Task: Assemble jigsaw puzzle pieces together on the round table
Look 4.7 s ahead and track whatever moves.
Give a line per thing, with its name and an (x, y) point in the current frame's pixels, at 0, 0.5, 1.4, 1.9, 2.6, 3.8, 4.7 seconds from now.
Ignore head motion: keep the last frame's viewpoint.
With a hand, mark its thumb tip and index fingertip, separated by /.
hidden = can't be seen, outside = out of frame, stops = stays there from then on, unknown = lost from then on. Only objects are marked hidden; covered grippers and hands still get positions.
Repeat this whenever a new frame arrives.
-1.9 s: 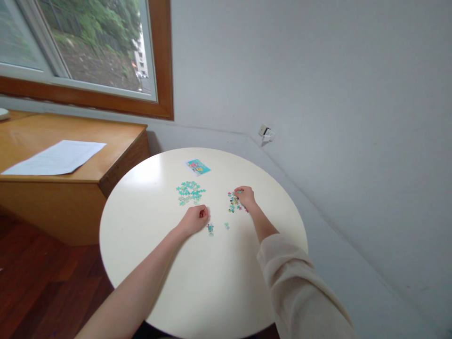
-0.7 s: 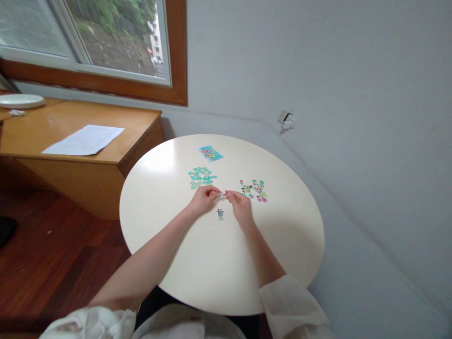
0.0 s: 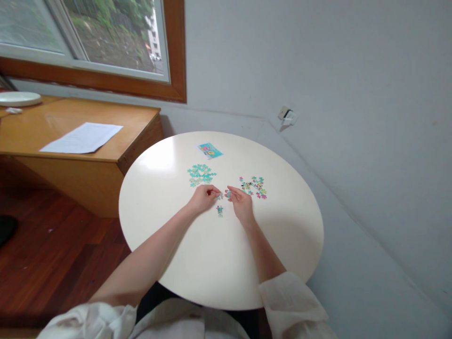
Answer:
right hand: (228, 192)/(226, 188) (227, 194)/(224, 191) (227, 196)/(225, 194) (226, 196)/(224, 194) (225, 197)/(222, 195) (226, 197)/(223, 197) (234, 192)/(231, 191)

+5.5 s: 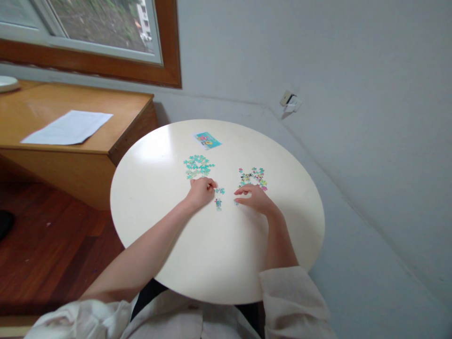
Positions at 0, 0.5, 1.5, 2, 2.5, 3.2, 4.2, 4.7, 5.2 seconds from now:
light green patterned jigsaw piece: (237, 202) (236, 200) (235, 196) (234, 187) (234, 186) (232, 186) (234, 185) (228, 185) (224, 185)
left hand: (208, 189)/(216, 190) (211, 188)/(216, 189) (215, 188)/(216, 190) (216, 191)/(218, 191) (215, 190)/(220, 191) (216, 192)/(219, 191) (218, 193)/(219, 192) (222, 189)/(222, 190) (219, 184)/(220, 187)
right hand: (236, 200)/(234, 196) (236, 206)/(235, 200) (235, 198)/(236, 196) (236, 187)/(233, 186) (237, 186)/(233, 183) (235, 186)/(233, 185) (237, 188)/(232, 186) (228, 185)/(228, 184) (225, 187)/(225, 186)

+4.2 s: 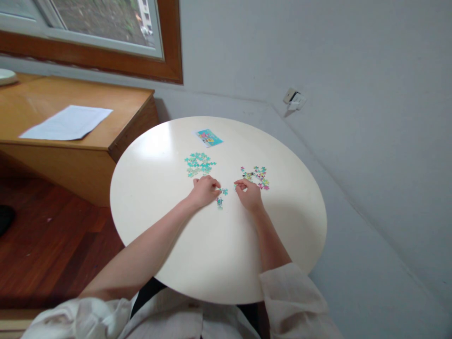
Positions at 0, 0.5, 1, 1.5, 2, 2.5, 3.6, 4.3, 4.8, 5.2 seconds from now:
light green patterned jigsaw piece: (235, 184) (229, 184) (225, 184) (226, 187) (225, 188) (227, 187) (224, 184) stops
left hand: (219, 191)/(220, 190) (224, 187)/(223, 189) (221, 183)/(221, 185) (217, 180)/(218, 181) (213, 183)/(219, 183) (214, 182)/(219, 182) (222, 187)/(223, 184) (222, 182)/(221, 183) stops
right hand: (238, 187)/(233, 185) (229, 184)/(230, 183) (226, 186)/(226, 185) (225, 192)/(224, 188) (226, 193)/(224, 190) (228, 188)/(226, 188) (227, 186)/(225, 192) stops

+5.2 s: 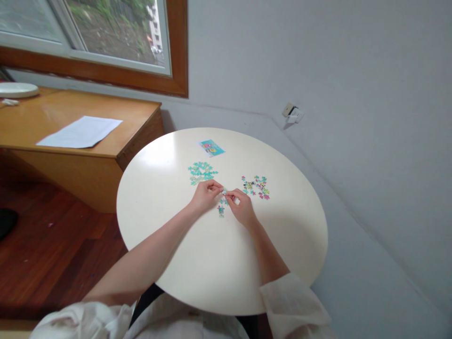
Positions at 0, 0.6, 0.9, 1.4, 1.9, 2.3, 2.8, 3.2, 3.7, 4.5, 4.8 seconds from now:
left hand: (224, 189)/(223, 191) (226, 191)/(224, 193) (226, 191)/(224, 192) (226, 190)/(224, 191) (225, 189)/(223, 191) (227, 191)/(224, 193) (227, 193)/(225, 194) (230, 194)/(225, 196) (232, 195)/(225, 198) (229, 193)/(224, 197) (228, 193)/(224, 197)

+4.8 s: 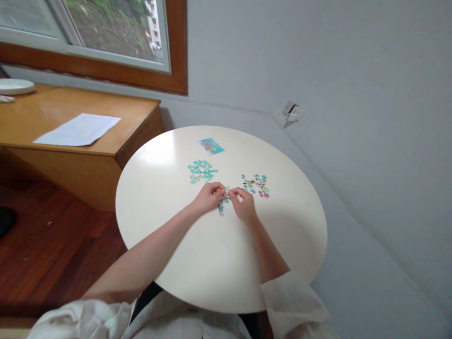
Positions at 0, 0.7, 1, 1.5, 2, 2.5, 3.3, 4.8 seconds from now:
left hand: (228, 191)/(224, 195) (230, 190)/(223, 195) (227, 191)/(223, 196) (222, 191)/(222, 196) stops
right hand: (230, 192)/(228, 198) (232, 190)/(228, 194) (231, 191)/(227, 183) (229, 192)/(223, 186) (227, 194)/(223, 186) (227, 195)/(224, 187) (226, 195)/(222, 189) (227, 196)/(221, 190)

